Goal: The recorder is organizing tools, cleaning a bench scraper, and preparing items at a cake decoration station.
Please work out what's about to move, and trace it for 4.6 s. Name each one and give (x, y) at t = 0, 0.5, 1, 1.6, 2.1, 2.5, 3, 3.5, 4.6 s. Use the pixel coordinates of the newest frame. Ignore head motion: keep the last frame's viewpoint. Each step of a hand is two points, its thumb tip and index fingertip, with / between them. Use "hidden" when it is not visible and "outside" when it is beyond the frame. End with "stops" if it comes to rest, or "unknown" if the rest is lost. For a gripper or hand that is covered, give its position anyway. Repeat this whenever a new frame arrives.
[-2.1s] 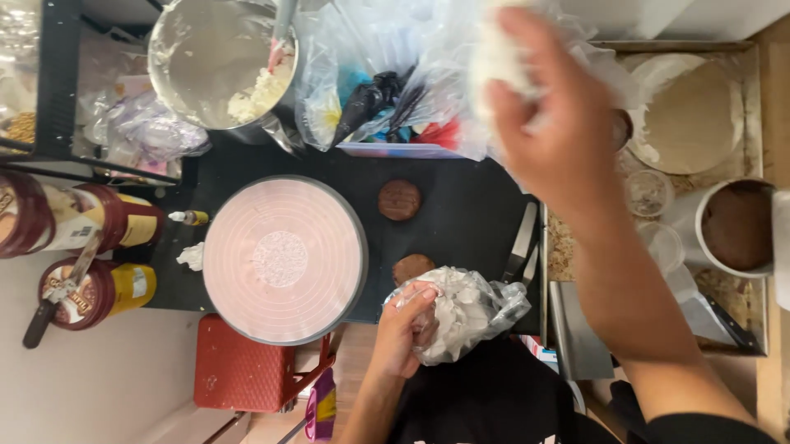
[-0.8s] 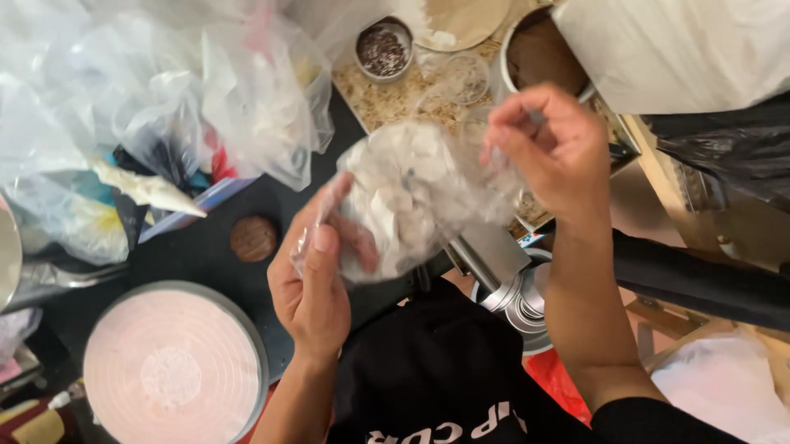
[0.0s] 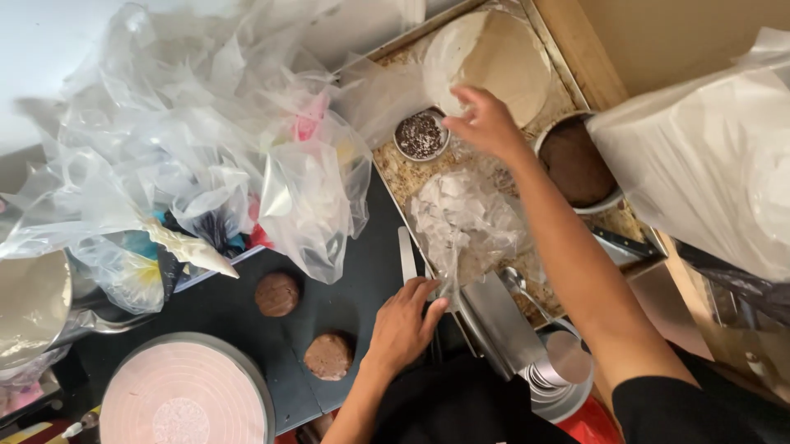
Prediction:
empty clear piping bag: (383, 96) (383, 96) (383, 96) (353, 79) (370, 31) (321, 53) (311, 57) (357, 61) (157, 112)
bunch of colored icing piping bags: (222, 166) (222, 166) (222, 166) (222, 166) (222, 166) (222, 166) (200, 143) (199, 135) (219, 144)
left hand: (445, 301)/(437, 284) (404, 299)/(395, 286) (407, 299)/(398, 284) (377, 325)/(370, 308) (347, 346)/(341, 331) (360, 319)/(350, 298) (299, 160)/(264, 130) (246, 142)/(238, 121) (297, 195)/(292, 196)
right hand: (445, 120)/(453, 85) (344, 148)/(337, 139) (436, 133)/(427, 115) (385, 70)/(389, 74) (384, 17)/(384, 9) (329, 45)/(318, 41) (331, 52)/(309, 51) (362, 115)/(359, 110) (357, 212)/(348, 194)

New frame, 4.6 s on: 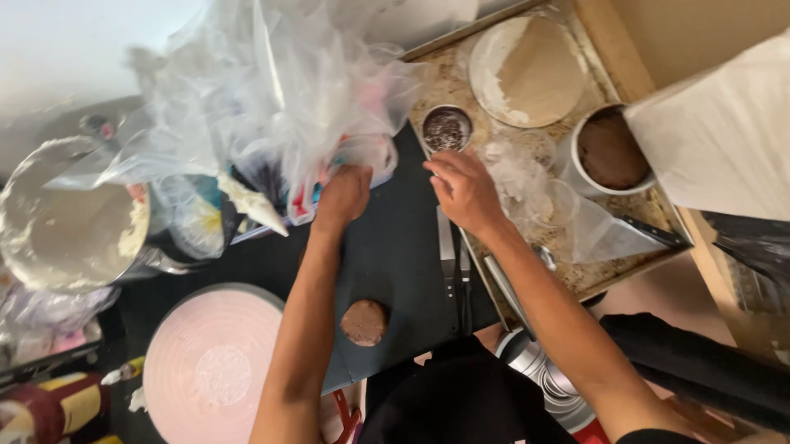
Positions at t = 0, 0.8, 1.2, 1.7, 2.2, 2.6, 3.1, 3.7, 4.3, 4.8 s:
clear bag of crumpled tissues: (515, 179) (515, 179) (500, 191) (490, 174) stops
left hand: (370, 171)/(363, 172) (429, 286)/(425, 274) (506, 265)/(496, 266) (477, 266)/(478, 256) (443, 235)/(477, 227) (388, 246)/(394, 235) (383, 293)/(364, 270) (380, 310)/(363, 286) (441, 376)/(440, 341) (751, 339)/(769, 277)
right hand: (434, 180)/(427, 164) (480, 274)/(480, 281) (595, 276)/(601, 270) (638, 265)/(588, 234) (712, 301)/(634, 243) (696, 295)/(649, 266) (566, 251)/(543, 241) (547, 267)/(529, 257) (541, 323)/(525, 306) (585, 343)/(567, 321)

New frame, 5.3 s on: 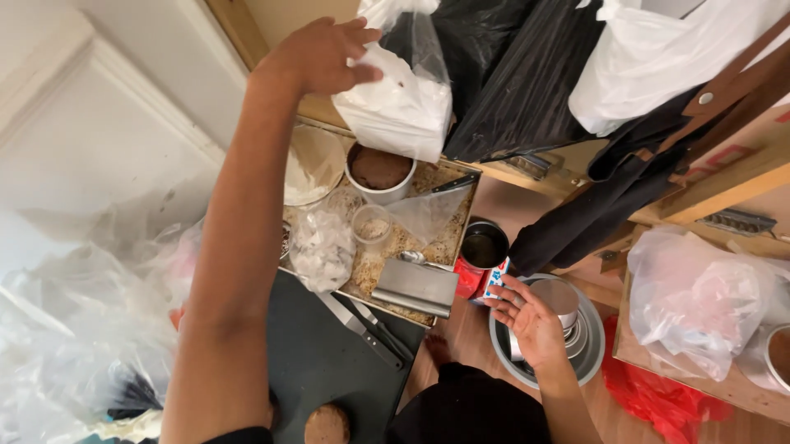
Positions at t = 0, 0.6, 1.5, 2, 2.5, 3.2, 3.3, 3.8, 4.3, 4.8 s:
empty clear piping bag: (426, 215) (426, 215) (426, 215) (426, 215) (426, 215) (430, 221) (429, 221) (473, 236) (455, 263) (474, 299)
white paper tissue: (370, 59) (253, 64) (415, 290) (440, 328) (461, 370) (407, 359) (410, 353) (414, 313) (433, 309) (340, 301)
left hand: (376, 80)/(363, 68) (298, 55)/(299, 42) (407, 305)/(421, 302) (438, 327)/(446, 319) (445, 352)/(448, 345) (382, 347)/(396, 338) (381, 346)/(394, 335) (389, 309)/(401, 296) (445, 312)/(449, 302) (327, 294)/(338, 286)
right hand: (528, 289)/(504, 279) (554, 259)/(492, 232) (513, 280)/(449, 267) (442, 313)/(443, 280) (459, 251)/(440, 248) (443, 216)/(437, 199) (442, 209)/(443, 201) (487, 258)/(486, 242) (455, 297)/(457, 284) (480, 315)/(485, 301)

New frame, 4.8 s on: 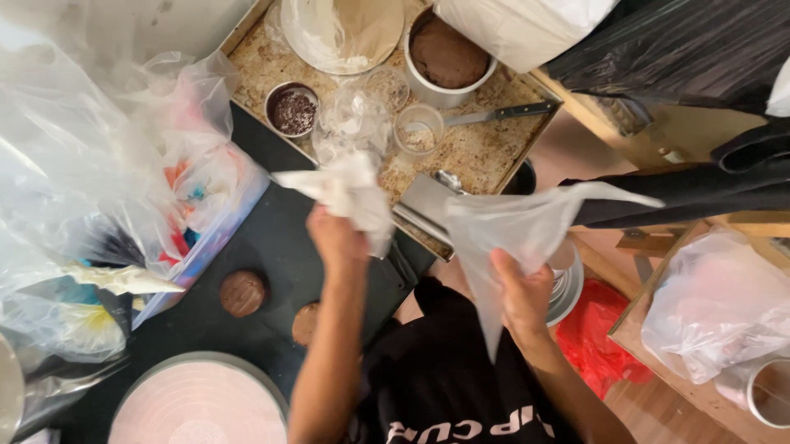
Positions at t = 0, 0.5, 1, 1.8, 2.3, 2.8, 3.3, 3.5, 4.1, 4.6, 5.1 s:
empty clear piping bag: (512, 232) (475, 233) (534, 145) (482, 124) stops
white paper tissue: (349, 195) (411, 216) (277, 299) (451, 226) (389, 116) stops
clear plastic jar: (417, 130) (417, 130) (417, 130) (417, 130) (417, 130) (436, 144) (429, 200) (421, 223) (380, 304) (332, 383) outside
left hand: (337, 183)/(350, 178) (421, 218)/(437, 220) (266, 292)/(283, 275) (435, 222)/(427, 195) (436, 245)/(436, 239) (407, 243)/(406, 232) (399, 238)/(378, 202) (393, 255)/(370, 221) (368, 313)/(349, 288) (325, 428)/(319, 408) outside
right hand: (497, 250)/(505, 236) (465, 255)/(469, 252) (527, 165)/(529, 170) (447, 232)/(442, 219) (435, 167)/(457, 113) (421, 175)/(452, 110) (417, 240)/(460, 154) (412, 261)/(451, 177) (392, 319)/(413, 257) (352, 368)/(330, 340) outside/(279, 422)

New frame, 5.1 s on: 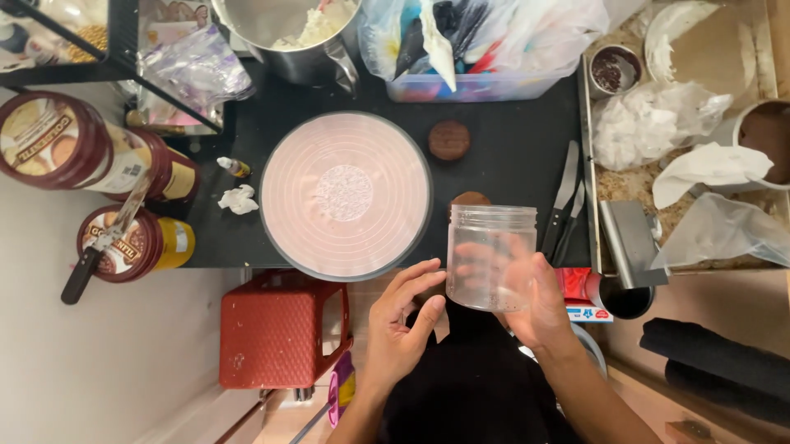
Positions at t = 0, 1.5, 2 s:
clear plastic jar: (491, 257) (421, 270) (471, 252)
left hand: (440, 300)/(442, 275) (373, 280)/(374, 258) (416, 254)/(432, 230)
right hand: (542, 254)/(485, 229) (440, 316)/(434, 208) (472, 288)/(480, 207)

